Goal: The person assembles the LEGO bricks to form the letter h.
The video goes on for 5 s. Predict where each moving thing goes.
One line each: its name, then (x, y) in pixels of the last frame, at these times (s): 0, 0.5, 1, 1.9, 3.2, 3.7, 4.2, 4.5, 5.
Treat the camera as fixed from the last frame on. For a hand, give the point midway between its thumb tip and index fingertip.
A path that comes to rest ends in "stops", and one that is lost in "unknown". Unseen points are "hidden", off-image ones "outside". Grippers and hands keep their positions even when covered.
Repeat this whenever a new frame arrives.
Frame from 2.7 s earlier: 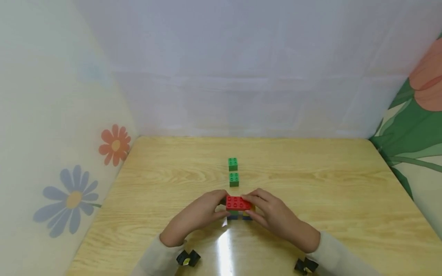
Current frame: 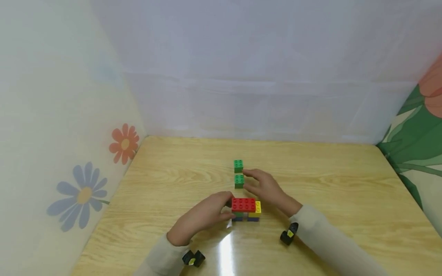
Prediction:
square green LEGO brick: (239, 181) (239, 181) (243, 183) (249, 185) (239, 199) stops
right hand: (229, 177) (228, 178) (231, 180) (238, 183) (227, 195) stops

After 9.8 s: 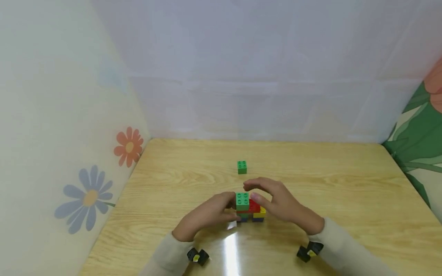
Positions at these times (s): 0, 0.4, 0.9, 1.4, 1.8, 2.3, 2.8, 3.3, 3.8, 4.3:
square green LEGO brick: (242, 167) (242, 167) (242, 167) (242, 167) (241, 167) (242, 170) (245, 172) (244, 174) (247, 176) (245, 185)
right hand: (233, 188) (240, 171) (236, 163) (231, 163) (231, 163) (231, 167) (233, 169) (233, 171) (236, 174) (235, 182)

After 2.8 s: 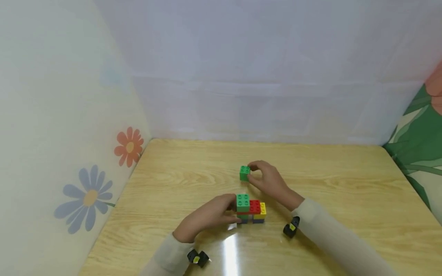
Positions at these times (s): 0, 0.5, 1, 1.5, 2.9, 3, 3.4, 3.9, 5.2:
square green LEGO brick: (245, 173) (244, 175) (247, 178) (245, 187) (245, 195) stops
right hand: (233, 170) (233, 172) (236, 175) (235, 184) (234, 191) stops

